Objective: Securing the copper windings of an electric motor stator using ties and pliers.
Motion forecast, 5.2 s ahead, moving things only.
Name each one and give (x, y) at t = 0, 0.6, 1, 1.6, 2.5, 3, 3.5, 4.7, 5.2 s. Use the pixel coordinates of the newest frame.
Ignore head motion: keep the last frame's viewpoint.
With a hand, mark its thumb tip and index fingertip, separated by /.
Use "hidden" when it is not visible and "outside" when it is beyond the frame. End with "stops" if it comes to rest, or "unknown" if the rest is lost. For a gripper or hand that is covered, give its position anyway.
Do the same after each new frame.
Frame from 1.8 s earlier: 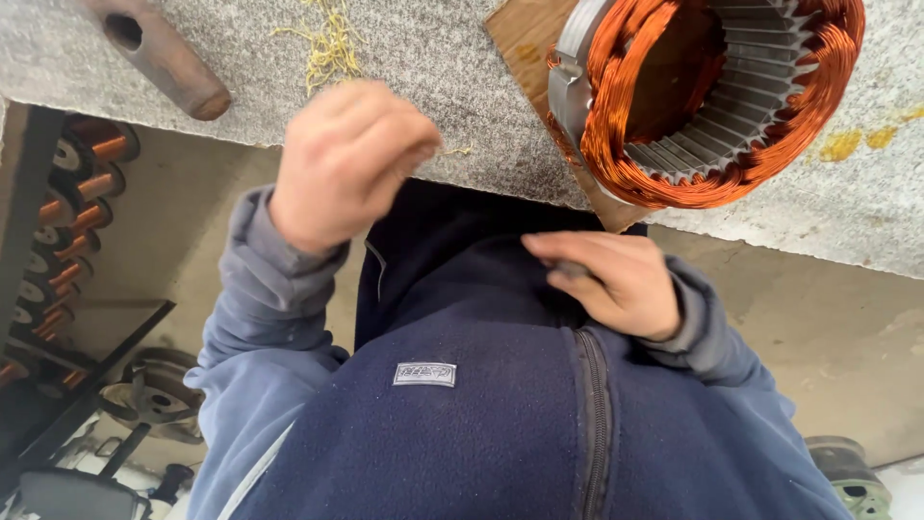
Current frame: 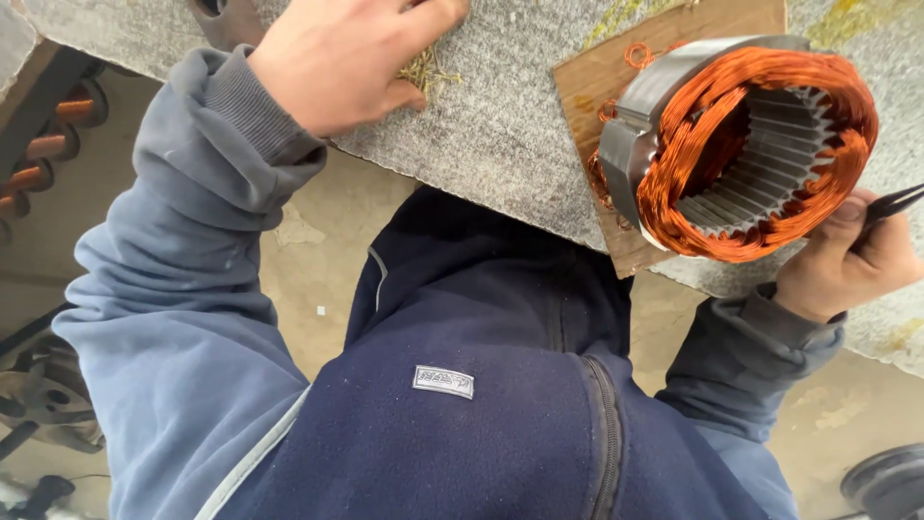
red-handled pliers: (888, 207) (871, 180) stops
bunch of yellow tie scraps: (423, 69) (426, 72) (442, 67) (462, 61) (461, 38) (445, 27) (446, 35) hidden hidden
left hand: (421, 101)/(456, 10) (433, 102)/(437, 52) (451, 85)/(463, 61) (459, 91)/(463, 29) (415, 57)/outside (416, 53)/outside (409, 61)/(421, 7) (429, 201)/(540, 51) (425, 162)/(535, 17)
right hand: (855, 200)/(836, 193) (846, 184)/(870, 176) (842, 177)/(864, 175) (539, 297)/(548, 286) (487, 108)/(499, 15) (461, 78)/outside (448, 38)/(454, 19) (479, 216)/(564, 33) (459, 337)/(499, 134)

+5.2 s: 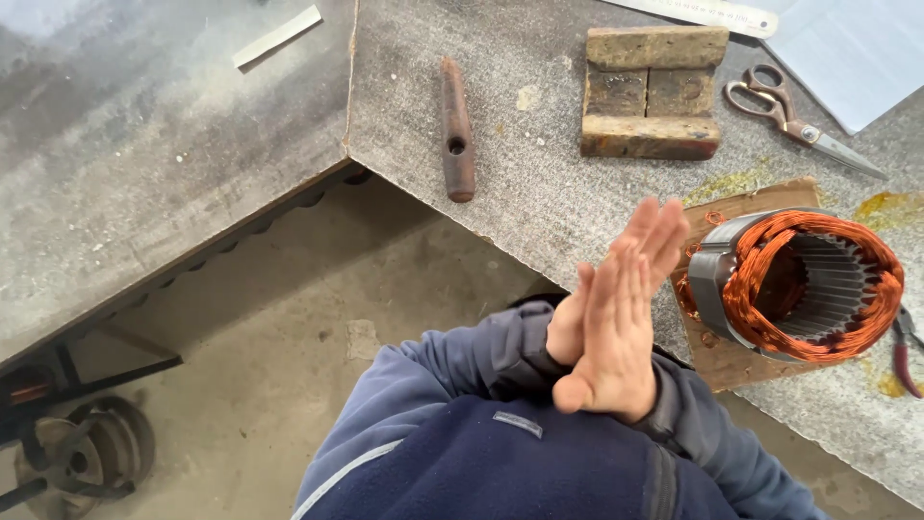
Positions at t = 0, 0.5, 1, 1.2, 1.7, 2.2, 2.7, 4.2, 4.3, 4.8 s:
bunch of yellow tie scraps: hidden hidden hidden hidden hidden hidden hidden (747, 224) (723, 242) (747, 242)
stator with copper windings: (795, 285) (795, 285) (795, 285) (795, 285) (795, 285) (795, 285) (795, 285) (757, 317) (747, 325) (767, 324)
left hand: (566, 265)/(642, 198) (512, 240)/(608, 156) (563, 312)/(650, 287) (580, 335)/(620, 323) (579, 349)/(588, 333) (583, 332)/(591, 326) (624, 371)/(639, 362) (748, 230)/(763, 233) (727, 244)/(744, 242) (748, 250)/(758, 241)
right hand: (563, 399)/(612, 259) (546, 406)/(594, 285) (609, 326)/(667, 214) (605, 310)/(648, 227) (589, 346)/(635, 280) (605, 343)/(616, 336) (645, 369)/(650, 359) outside/(908, 310) outside/(884, 311) outside/(905, 319)

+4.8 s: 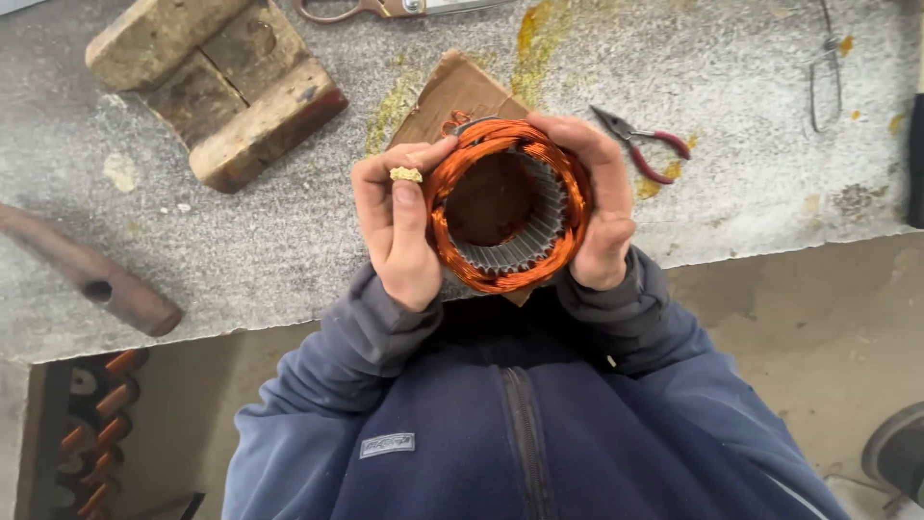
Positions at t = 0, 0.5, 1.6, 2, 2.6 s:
bunch of yellow tie scraps: (406, 175) (348, 249) (336, 265) (358, 259) hidden
stator with copper windings: (505, 205) (471, 222) stops
left hand: (406, 186)/(414, 165) (345, 249)/(354, 239) (349, 266)/(339, 255) (362, 261)/(353, 253) (345, 242)/(352, 261)
right hand: (627, 234)/(560, 132) (578, 247)/(559, 176) (592, 268)/(590, 254) (558, 239)/(562, 218) (551, 233)/(557, 233)

